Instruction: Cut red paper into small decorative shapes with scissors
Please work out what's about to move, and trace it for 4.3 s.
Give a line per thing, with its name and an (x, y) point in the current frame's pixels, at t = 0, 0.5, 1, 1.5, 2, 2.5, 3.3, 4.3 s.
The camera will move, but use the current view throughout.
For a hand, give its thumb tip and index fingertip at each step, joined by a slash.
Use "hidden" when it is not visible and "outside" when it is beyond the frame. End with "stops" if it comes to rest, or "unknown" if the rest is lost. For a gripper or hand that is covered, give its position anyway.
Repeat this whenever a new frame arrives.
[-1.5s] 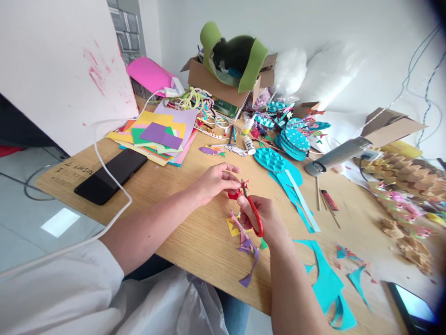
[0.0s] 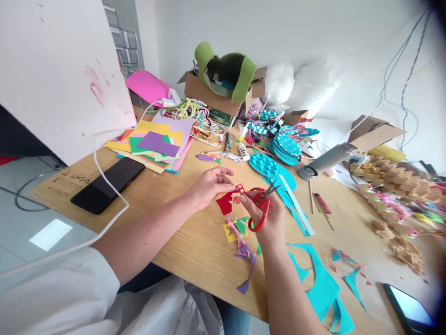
red-handled scissors: (261, 200) (287, 203) (296, 206) (283, 202) (267, 200) (273, 199) (283, 197) (246, 210)
piece of red paper: (226, 201) (240, 198) (251, 194) (247, 199) (237, 202) (249, 192) (254, 194) (236, 182)
left hand: (237, 188)/(234, 176) (226, 188)/(224, 178) (217, 191)/(224, 188) (235, 177)/(235, 181) (243, 191)/(241, 191) (237, 188)/(232, 186) (240, 202)/(237, 202) (239, 184)/(234, 182)
right hand: (239, 195)/(249, 198) (263, 192)/(268, 194) (277, 191)/(277, 195) (260, 193)/(261, 196) (245, 196)/(250, 196) (253, 194)/(259, 195) (267, 186)/(266, 192) (232, 197)/(233, 211)

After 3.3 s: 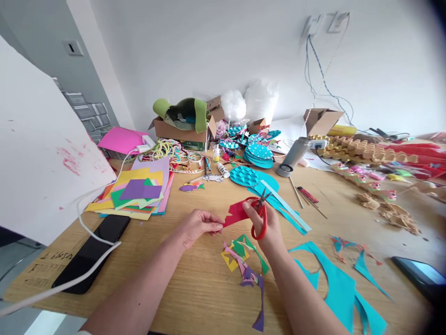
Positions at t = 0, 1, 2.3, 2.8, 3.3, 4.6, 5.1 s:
red-handled scissors: (260, 208) (233, 232) stops
piece of red paper: (236, 213) (216, 208) (212, 206) (210, 199) (200, 202) stops
left hand: (226, 227)/(224, 226) (218, 209)/(215, 207) (222, 214)/(218, 213) (222, 213)/(220, 210) (218, 211)/(214, 206) (221, 214)/(218, 214) (222, 215)/(218, 215)
right hand: (243, 203)/(246, 208) (215, 225)/(223, 237) (212, 226)/(222, 239) (212, 226)/(225, 238) stops

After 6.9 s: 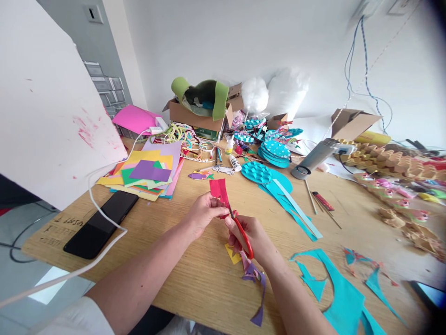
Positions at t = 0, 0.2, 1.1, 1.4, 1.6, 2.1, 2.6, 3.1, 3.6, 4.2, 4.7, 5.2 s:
piece of red paper: (219, 191) (222, 191) (232, 194) (235, 199) (232, 209) (233, 210) (237, 208) (237, 206) (238, 206) (239, 205) (245, 208) (245, 209)

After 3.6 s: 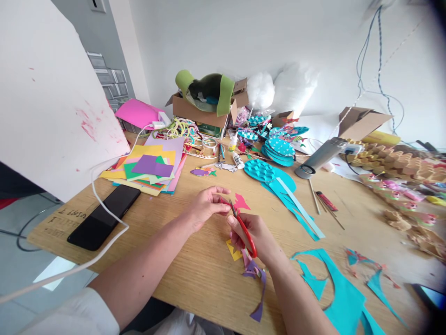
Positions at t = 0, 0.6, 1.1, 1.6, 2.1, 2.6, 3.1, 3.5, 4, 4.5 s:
piece of red paper: (241, 203) (242, 202) (248, 206) (248, 206) (251, 209) (238, 211) (235, 209) (232, 208) (233, 208) (229, 214)

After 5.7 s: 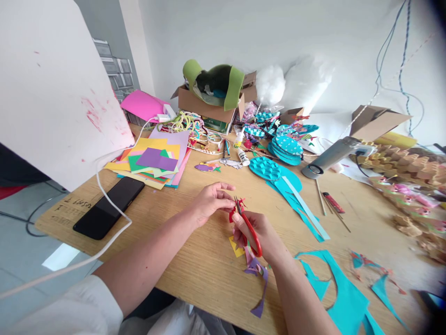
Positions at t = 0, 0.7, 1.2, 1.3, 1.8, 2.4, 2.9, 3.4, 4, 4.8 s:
red-handled scissors: (247, 225) (247, 225) (247, 225) (247, 225) (247, 225) (247, 225) (268, 217) (288, 208) (303, 210) (246, 219)
piece of red paper: (232, 214) (231, 214) (229, 214) (229, 214) (230, 215) (234, 215) (234, 215) (234, 215) (241, 215) (228, 189)
left hand: (237, 205)/(235, 190) (237, 205)/(235, 190) (237, 205)/(236, 190) (237, 205)/(235, 191) (237, 204)/(235, 190) (235, 203)/(234, 189) (217, 199)/(219, 187) (232, 210)/(233, 205) (239, 212)/(240, 212) (229, 185)/(221, 185)
right hand: (228, 215)/(236, 230) (228, 215)/(237, 231) (228, 215)/(238, 231) (229, 215)/(237, 231) (228, 217)/(237, 233) (229, 217)/(238, 233) (249, 201)/(252, 220) (280, 190)/(271, 207) (297, 190)/(286, 208) (246, 216)/(240, 210)

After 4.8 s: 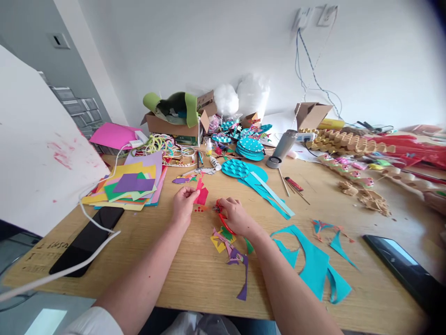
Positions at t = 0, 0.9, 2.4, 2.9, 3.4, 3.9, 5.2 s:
red-handled scissors: (223, 218) (240, 199) (236, 200) (238, 200) (238, 199) (241, 199) (236, 200)
piece of red paper: (201, 195) (218, 196) (204, 195) (203, 193) (208, 197) (210, 198) (207, 194)
left hand: (200, 190)/(195, 192) (215, 204)/(217, 199) (216, 197)/(214, 198) (211, 194)/(210, 192) (216, 196)/(216, 196) (213, 194)/(215, 195) (212, 195)/(210, 191)
right hand: (223, 214)/(217, 211) (224, 196)/(229, 198) (223, 195)/(228, 198) (222, 197)/(229, 194) (224, 195)/(230, 197) (226, 194)/(231, 197) (221, 197)/(226, 196)

